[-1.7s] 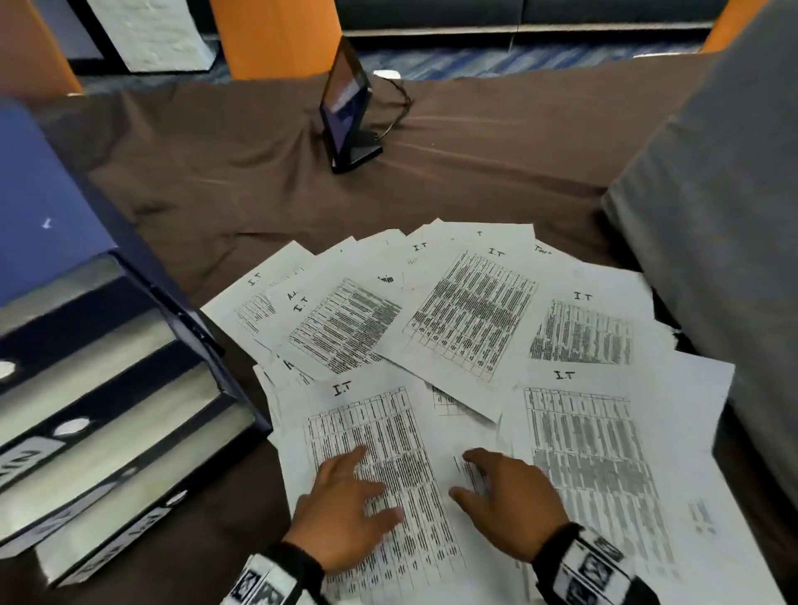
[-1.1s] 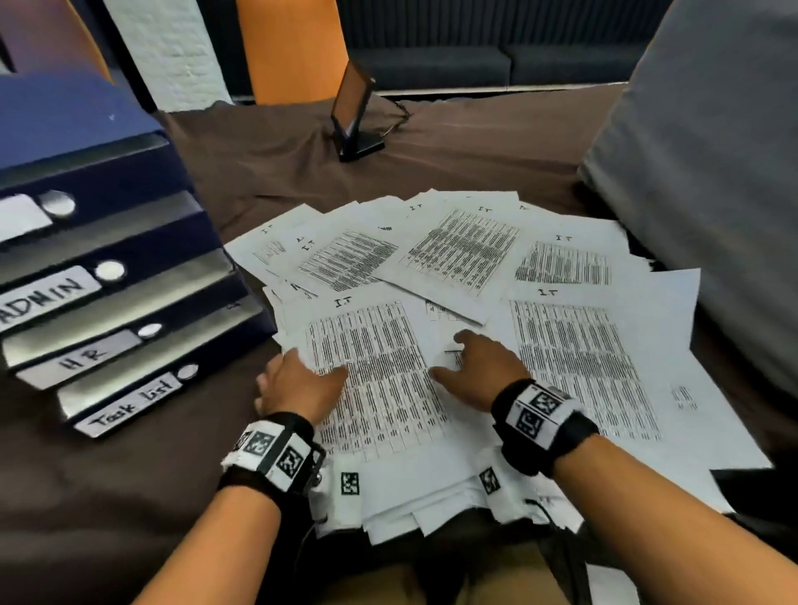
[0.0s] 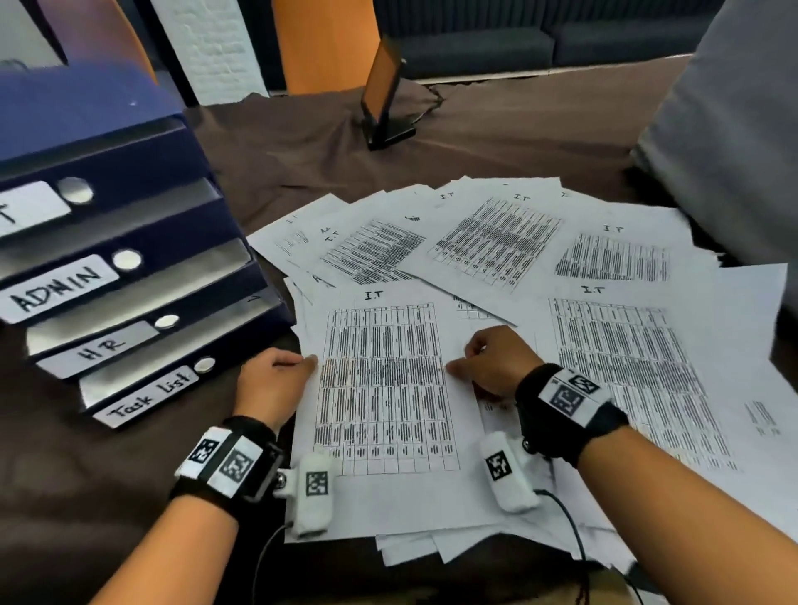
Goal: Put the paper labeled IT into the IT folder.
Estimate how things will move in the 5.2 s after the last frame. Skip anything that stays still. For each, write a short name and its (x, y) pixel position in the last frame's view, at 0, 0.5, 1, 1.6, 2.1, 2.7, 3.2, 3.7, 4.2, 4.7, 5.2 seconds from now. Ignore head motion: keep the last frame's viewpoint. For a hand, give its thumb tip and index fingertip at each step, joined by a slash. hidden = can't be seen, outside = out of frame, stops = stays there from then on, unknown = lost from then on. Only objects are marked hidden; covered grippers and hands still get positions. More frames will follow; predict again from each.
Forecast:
stack of papers labeled IT: (384, 393) (373, 399) (390, 406) (419, 370) (467, 395) (458, 347) (460, 367) (442, 365) (441, 370) (408, 369) (438, 374)
second printed sheet labeled IT: (493, 246) (493, 246) (493, 246) (493, 246) (470, 270) (471, 328) (470, 360) hidden hidden hidden hidden
third printed sheet labeled IT: (636, 380) (636, 380) (636, 380) (636, 380) (636, 380) (636, 380) (636, 380) (636, 380) (627, 381) (568, 312) hidden
left hand: (315, 353)/(306, 359) (324, 356)/(314, 364) (338, 355)/(335, 364) (375, 341)/(376, 336) (416, 252)/(408, 265) (389, 288)/(366, 271) (382, 334)/(353, 320) (390, 348)/(387, 344) (387, 351)/(384, 346) (373, 327)/(379, 334) (386, 337)/(379, 329)
right hand: (446, 364)/(467, 364) (447, 364)/(465, 367) (452, 387)/(479, 391) (479, 345)/(474, 342) (537, 257)/(539, 261) (526, 311)/(525, 309) (523, 363)/(520, 360) (601, 328)/(641, 317) (705, 352)/(718, 342) (649, 280)/(646, 271) (553, 319)/(576, 304)

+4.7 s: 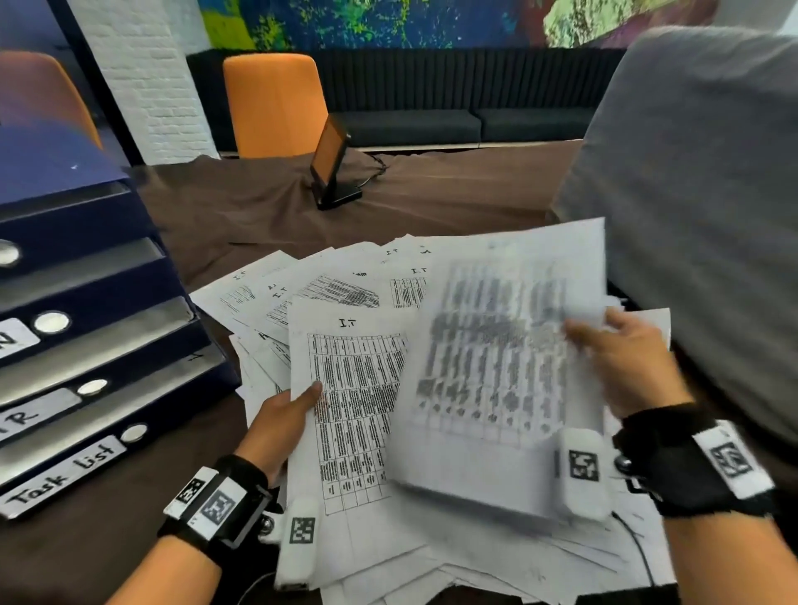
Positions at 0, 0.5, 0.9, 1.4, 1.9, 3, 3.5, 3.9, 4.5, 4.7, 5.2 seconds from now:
stack of papers labeled IT: (359, 422) (390, 425) (387, 427) (383, 424) (384, 426) (347, 406) (369, 430) (349, 415) (364, 419) (362, 417) (367, 422)
fourth printed sheet labeled IT: (532, 304) (532, 304) (532, 304) (566, 316) (530, 310) (473, 297) (362, 372) hidden hidden hidden hidden
fifth printed sheet labeled IT: (330, 291) (330, 291) (330, 291) (330, 291) (330, 291) (330, 291) (330, 291) (330, 291) (339, 285) (391, 243) (341, 378)
left hand: (322, 380)/(328, 387) (335, 389)/(329, 382) (341, 410)/(333, 394) (335, 403)/(330, 387) (315, 392)/(322, 387) (290, 405)/(255, 348) (275, 350)/(305, 368) (291, 415)/(277, 364) (301, 418)/(302, 385) (299, 408)/(303, 388) (301, 360)/(307, 382)
right hand: (563, 324)/(560, 317) (490, 362)/(510, 347) (560, 398)/(621, 381) (633, 351)/(630, 352) (616, 337)/(609, 336) (527, 327)/(531, 334) (435, 390)/(435, 397) (416, 308)/(431, 318) (434, 290)/(436, 295) (475, 256)/(473, 255) (437, 394)/(441, 403)

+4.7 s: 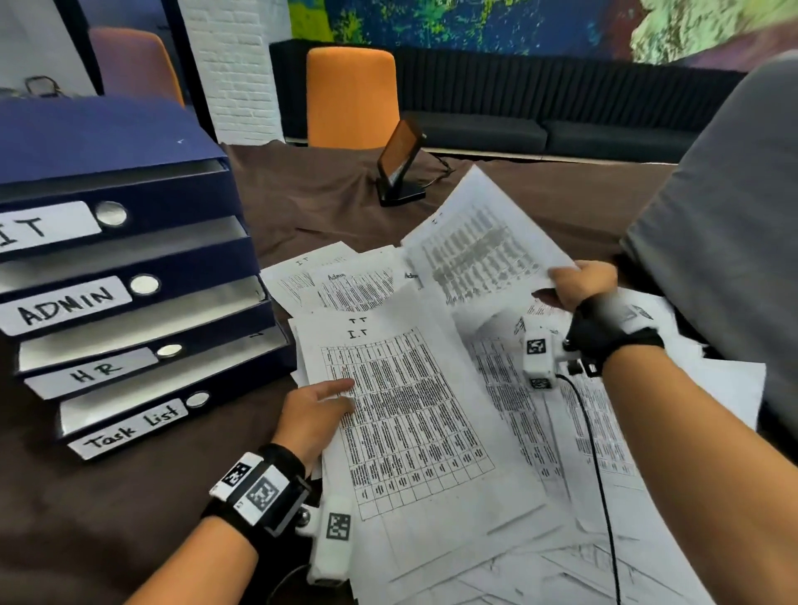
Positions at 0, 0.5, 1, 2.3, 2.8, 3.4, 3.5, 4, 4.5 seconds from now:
stack of papers labeled IT: (405, 422) (416, 431) (409, 408) (563, 372) (510, 231) (545, 257) (539, 267) (506, 293) (375, 301)
fifth printed sheet labeled IT: (480, 253) (440, 391) hidden hidden hidden hidden hidden hidden hidden
left hand: (350, 403)/(356, 384) (364, 358)/(362, 379) (341, 413)/(353, 367) (369, 354)/(350, 348) (437, 272)/(435, 261) (480, 219)/(472, 206) (477, 220)/(468, 203) (436, 297)/(445, 297) (264, 280)/(275, 240)
right hand: (548, 276)/(545, 274) (496, 415)/(501, 426) (608, 388)/(667, 392) (610, 391)/(604, 387) (552, 310)/(546, 292) (601, 256)/(599, 219) (596, 271)/(593, 235) (534, 356)/(532, 342) (493, 268)/(468, 271)

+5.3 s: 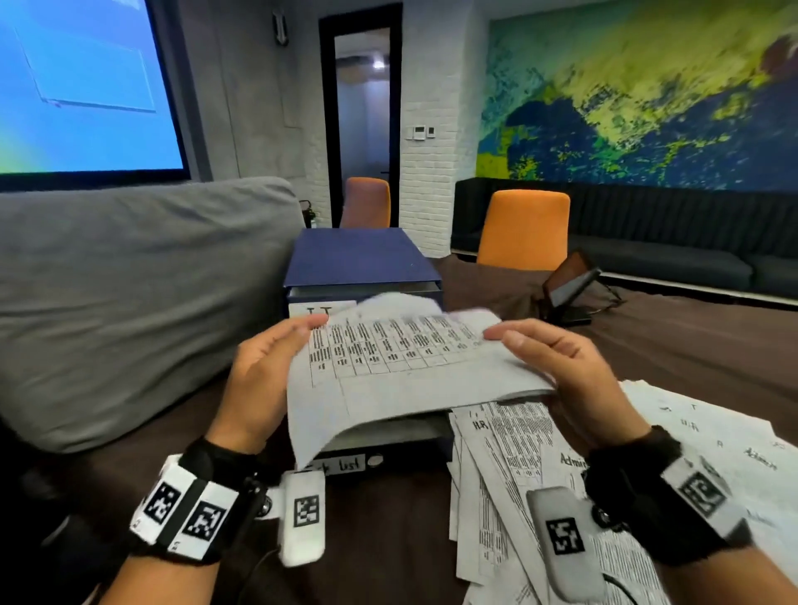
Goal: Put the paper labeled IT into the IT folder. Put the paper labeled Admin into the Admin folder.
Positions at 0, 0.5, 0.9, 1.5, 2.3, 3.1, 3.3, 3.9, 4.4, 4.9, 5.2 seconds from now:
stack of papers labeled IT: (405, 362) (407, 346) (386, 362) (385, 211) (370, 193) (369, 272) (361, 288) hidden hidden hidden hidden
stack of papers labeled Admin: (605, 536) (605, 536) (605, 536) (605, 536) (605, 536) (605, 536) (605, 536) (605, 536) (605, 536) (764, 594) (758, 604)
left hand: (312, 329)/(331, 319) (266, 286)/(297, 251) (315, 345)/(332, 341) (265, 209)/(306, 183) (293, 208)/(315, 240) (305, 277)/(282, 272) (293, 304)/(286, 280) (465, 364)/(467, 358) (599, 483)/(549, 441) (621, 529)/(612, 515) (602, 525)/(605, 511)
right hand: (501, 341)/(484, 338) (540, 330)/(530, 298) (479, 362)/(467, 358) (556, 183)/(483, 160) (461, 170)/(450, 184) (437, 258)/(454, 236) (439, 280)/(456, 248) (463, 355)/(464, 354) (654, 486)/(672, 511) (703, 533)/(727, 547) outside

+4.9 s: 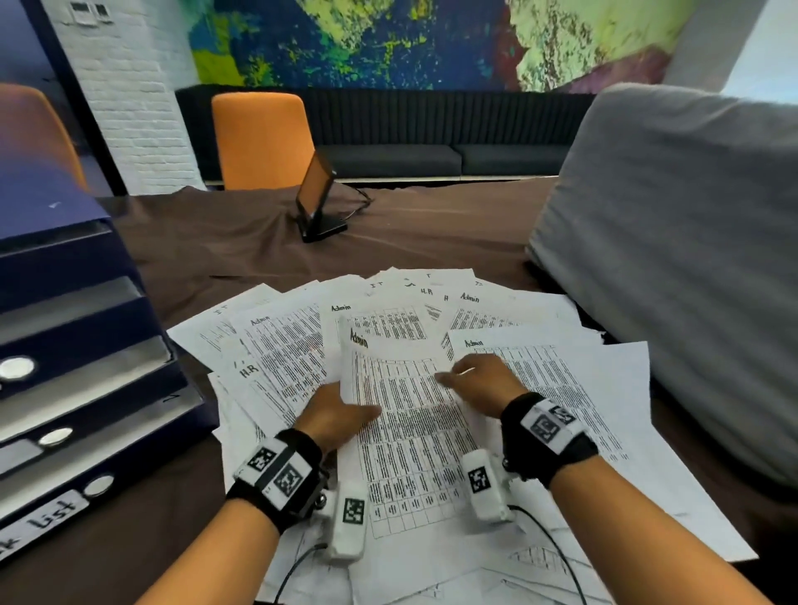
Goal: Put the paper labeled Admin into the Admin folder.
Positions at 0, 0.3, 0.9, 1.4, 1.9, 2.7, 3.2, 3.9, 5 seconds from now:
stack of papers labeled Admin: (411, 443) (415, 449) (403, 441) (322, 448) (287, 446) (333, 429) (332, 434) (277, 448) (280, 469)
second printed sheet labeled Admin: (549, 380) (549, 380) (536, 397) (428, 410) (330, 425) hidden hidden hidden hidden
third printed sheet labeled Admin: (486, 319) (486, 319) (486, 319) (486, 319) (486, 319) (486, 319) (480, 356) (475, 326) hidden
fourth printed sheet labeled Admin: (384, 324) (384, 324) (384, 324) (384, 324) (384, 324) (384, 324) (384, 324) (384, 324) (392, 358)
left hand: (381, 404)/(374, 396) (368, 409)/(369, 395) (339, 392)/(344, 385) (316, 367)/(326, 359) (286, 387)/(295, 385) (316, 397)/(304, 387) (305, 409)/(302, 398) (241, 413)/(203, 353) (233, 450)/(212, 407)
right hand: (434, 375)/(451, 375) (525, 395)/(579, 367) (569, 353)/(594, 373) (479, 354)/(496, 370) (377, 368)/(381, 381) (507, 396)/(541, 371) (501, 360)/(551, 353) (519, 349)/(510, 349) (446, 404)/(463, 394)

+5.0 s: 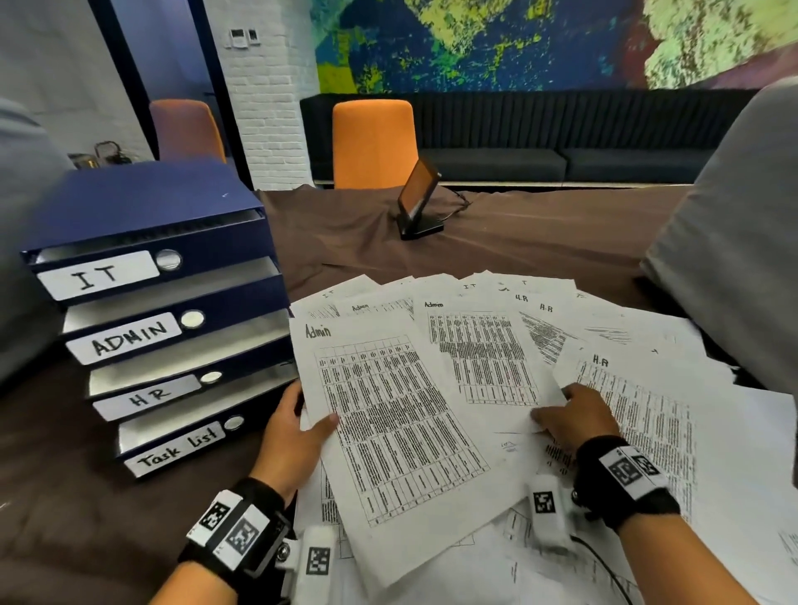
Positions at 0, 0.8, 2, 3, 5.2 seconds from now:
stack of papers labeled Admin: (399, 430) (425, 432) (518, 303) (262, 258) (604, 343)
fourth printed sheet labeled Admin: (484, 358) (515, 318) hidden hidden hidden
left hand: (337, 416)/(323, 375) (368, 381)/(371, 385) (431, 346)/(438, 352) (220, 267)/(213, 258) (485, 346)/(494, 348)
right hand: (535, 413)/(554, 407) (603, 372)/(604, 373) (568, 365)/(561, 355) (534, 330)/(533, 337) (637, 374)/(628, 351)

